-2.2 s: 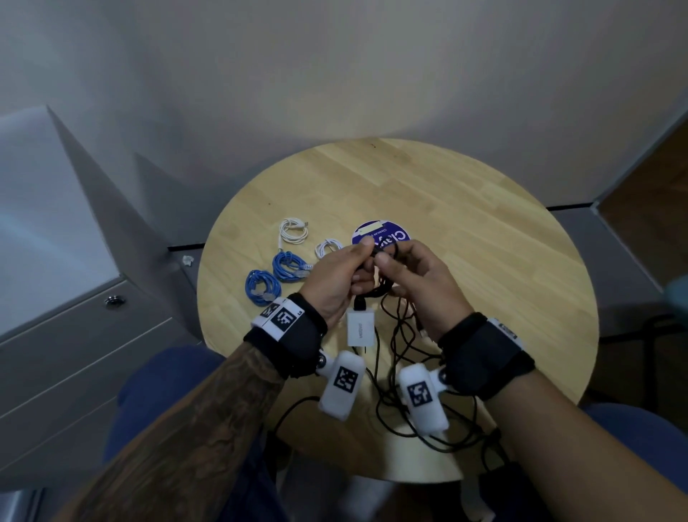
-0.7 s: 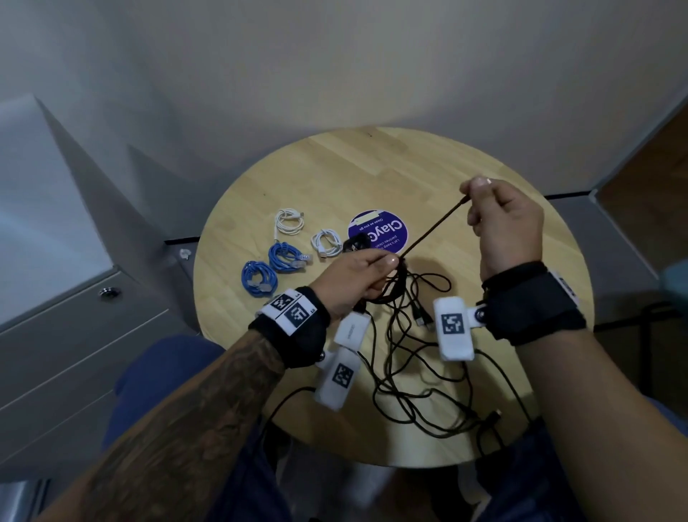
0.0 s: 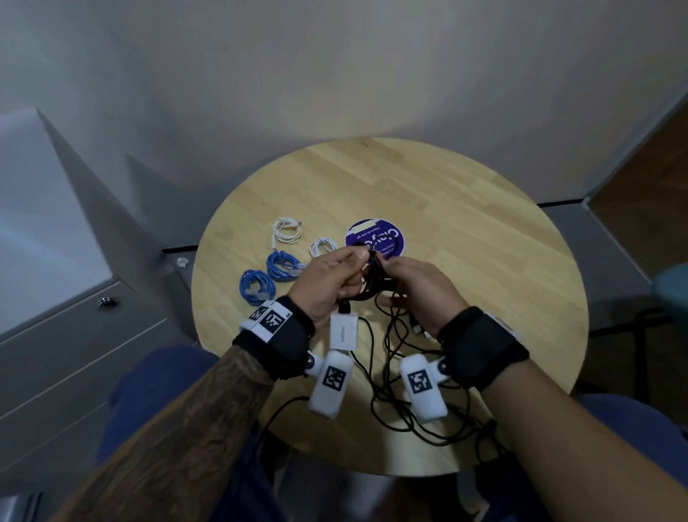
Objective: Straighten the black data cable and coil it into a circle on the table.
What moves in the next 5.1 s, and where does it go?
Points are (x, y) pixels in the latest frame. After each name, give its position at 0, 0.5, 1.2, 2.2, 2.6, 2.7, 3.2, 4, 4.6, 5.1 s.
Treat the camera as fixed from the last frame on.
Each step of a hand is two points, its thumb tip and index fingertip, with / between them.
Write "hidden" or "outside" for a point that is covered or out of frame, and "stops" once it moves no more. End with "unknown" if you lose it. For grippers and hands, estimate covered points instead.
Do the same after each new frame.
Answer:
black cable with white charger plug: (370, 280) (364, 262) (368, 239) (388, 278) (393, 284) (382, 285) stops
black USB data cable: (393, 350) (393, 350) (397, 338) (443, 278) (437, 298) (439, 296) (446, 294) (413, 287) (424, 285) (409, 266)
thin black cable: (432, 427) (432, 427) (432, 427) (433, 366) stops
left hand: (363, 253)/(379, 258) (352, 236)/(362, 238) (354, 215)/(357, 212) (382, 258)/(384, 263) (391, 256)/(390, 250) (404, 251)/(402, 247) (427, 237)/(442, 242) (333, 197)/(340, 184) (399, 249)/(402, 267) (336, 209)/(345, 220)
right hand: (381, 260)/(370, 268) (371, 264)/(363, 265) (386, 328)/(387, 287) (401, 304)/(412, 309) (460, 290)/(466, 291) (458, 291)/(467, 297) (443, 244)/(447, 253) (403, 274)/(393, 271) (413, 252)/(402, 248) (417, 282)/(414, 272)

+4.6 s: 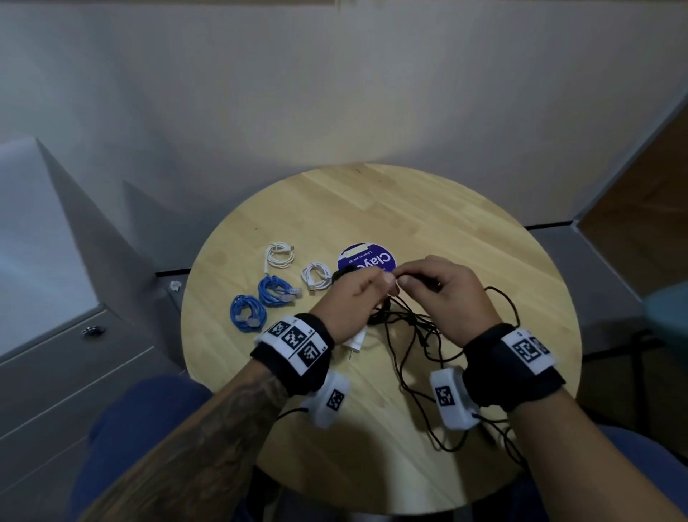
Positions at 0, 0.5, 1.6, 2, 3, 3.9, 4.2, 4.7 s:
black USB data cable: (411, 314) (396, 295) (377, 310) (400, 302) (411, 232) (356, 224) (362, 244) (412, 236)
thin black cable: (421, 396) (421, 396) (421, 396) (421, 396) (420, 345) (419, 364) stops
left hand: (387, 276)/(390, 294) (325, 237)/(334, 248) (349, 263)/(359, 255) (381, 278)/(370, 293) (277, 102)/(286, 114) (280, 23)/(298, 39) (275, 14)/(291, 27) (420, 242)/(428, 251)
right hand: (402, 279)/(391, 275) (407, 308)/(404, 298) (379, 322)/(363, 300) (406, 312)/(400, 279) (463, 286)/(457, 308) (476, 255)/(485, 231) (368, 289)/(365, 292) (431, 179)/(424, 179)

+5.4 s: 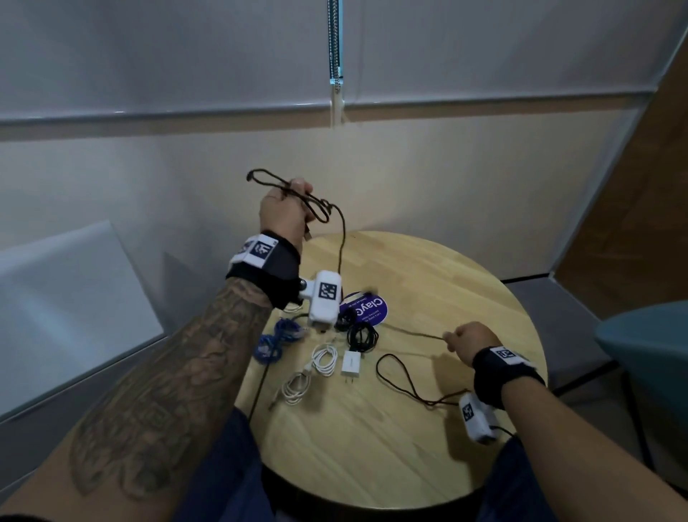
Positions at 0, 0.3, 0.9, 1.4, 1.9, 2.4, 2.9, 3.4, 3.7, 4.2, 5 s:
black USB data cable: (320, 210) (341, 218) (385, 266) (370, 241) (369, 248) (345, 252) (331, 283) (354, 274) (336, 271) (294, 268) (345, 284)
thin black cable: (414, 371) (406, 369) (386, 402) stops
left hand: (298, 184)/(311, 192) (333, 184)/(340, 195) (378, 252)/(369, 265) (329, 239)/(319, 255) (318, 252)/(310, 269) (319, 247)/(327, 247) (322, 256)/(330, 250) (349, 275)/(363, 285) (322, 244)/(337, 240) (273, 246)/(285, 240) (337, 266)/(356, 267)
right hand: (446, 331)/(452, 351) (448, 313)/(455, 323) (421, 225)/(423, 229) (416, 267)/(424, 268) (400, 251)/(409, 253) (375, 272)/(390, 300) (353, 303)/(352, 311) (372, 268)/(362, 261) (358, 291)/(344, 289) (352, 312)/(358, 330) (364, 296)/(354, 305)

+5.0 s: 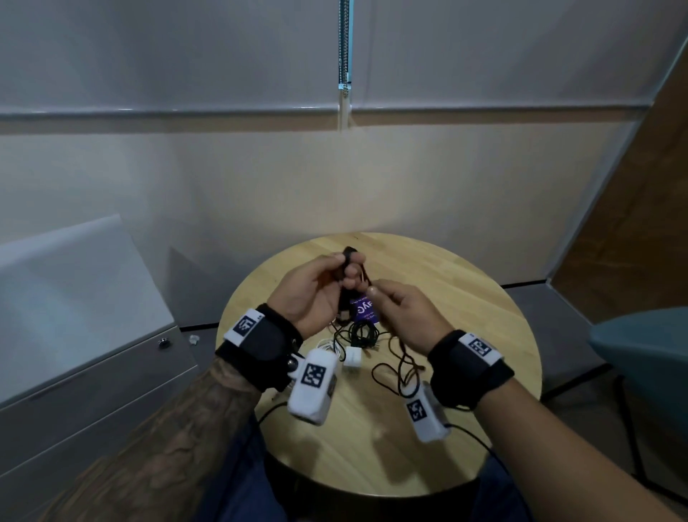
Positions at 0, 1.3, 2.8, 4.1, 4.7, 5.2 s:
black USB data cable: (351, 278) (354, 281) (328, 266) (324, 283) (353, 310) (353, 311)
left hand: (345, 260)/(363, 261) (316, 282)/(313, 307) (318, 246)/(332, 246) (313, 267)/(324, 263) (353, 312)/(359, 315) (359, 294)/(349, 311)
right hand: (369, 289)/(359, 298) (403, 251)/(415, 270) (366, 306)/(355, 298) (358, 324)/(360, 334) (369, 322)/(375, 329) (365, 302)/(358, 302)

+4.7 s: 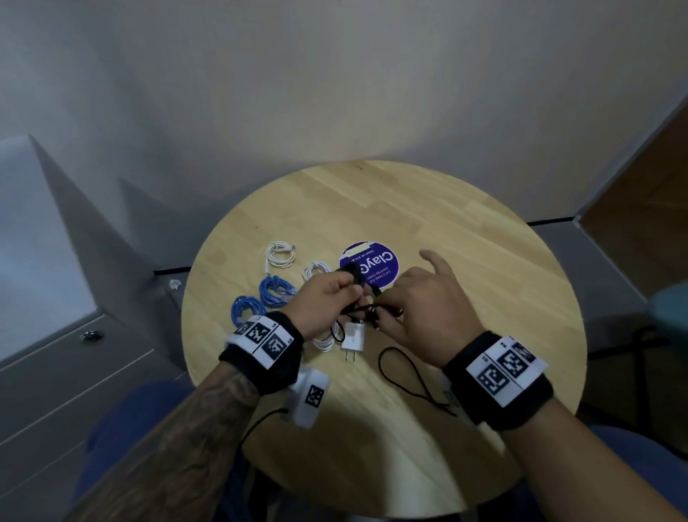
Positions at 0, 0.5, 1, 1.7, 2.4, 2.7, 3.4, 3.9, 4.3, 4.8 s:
black USB data cable: (357, 288) (358, 299) (361, 299) (368, 297) (369, 303) (368, 307) (370, 307) (371, 310) (368, 305) (377, 315)
left hand: (357, 289)/(366, 294) (367, 273)/(353, 300) (363, 269)/(360, 298) (369, 269)/(373, 292) (362, 287)/(362, 290) (360, 290)/(362, 286) (367, 296)/(369, 287) (381, 295)/(379, 287) (372, 284)/(364, 281) (380, 302)/(384, 293)
right hand: (380, 309)/(387, 317) (377, 284)/(365, 284) (362, 317)/(366, 304) (377, 301)/(378, 296) (398, 275)/(389, 271) (386, 290)/(382, 285) (359, 302)/(369, 286) (368, 289)/(380, 289) (382, 281)/(380, 284) (375, 283)/(395, 289)

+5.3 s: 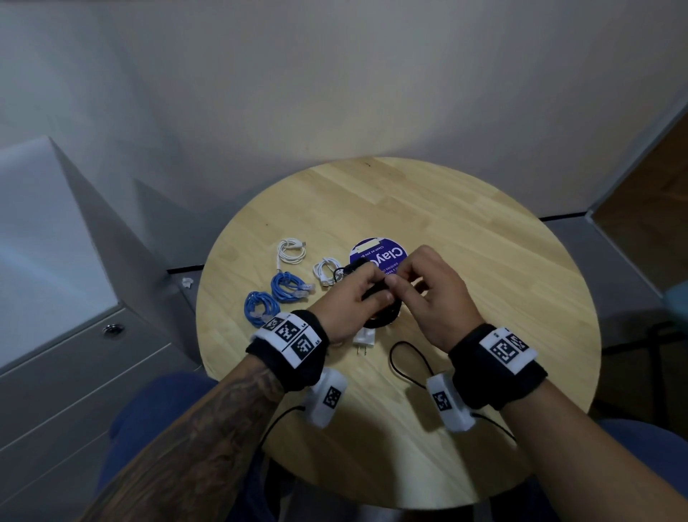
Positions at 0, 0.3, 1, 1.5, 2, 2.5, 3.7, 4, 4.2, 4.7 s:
black USB data cable: (384, 303) (379, 304) (389, 308) (372, 298) (380, 264) (345, 233) (347, 256) stops
thin black cable: (410, 364) (410, 364) (410, 364) (410, 364) (410, 364) (429, 361) (484, 228) (491, 264) (489, 279) (474, 351)
left hand: (390, 291)/(390, 288) (387, 283)/(380, 290) (381, 291)/(386, 306) (367, 285)/(370, 292) (367, 259)/(372, 253) (339, 228)/(336, 225) (426, 271)/(428, 293) (404, 270)/(397, 313) (372, 278)/(392, 295) (312, 236)/(325, 251)
right hand: (390, 277)/(402, 286) (389, 276)/(396, 283) (420, 263)/(410, 261) (384, 285)/(380, 277) (393, 256)/(388, 250) (430, 301)/(424, 299) (493, 198)/(492, 213) (508, 230)/(510, 248) (514, 246)/(523, 267) (497, 319)/(509, 327)

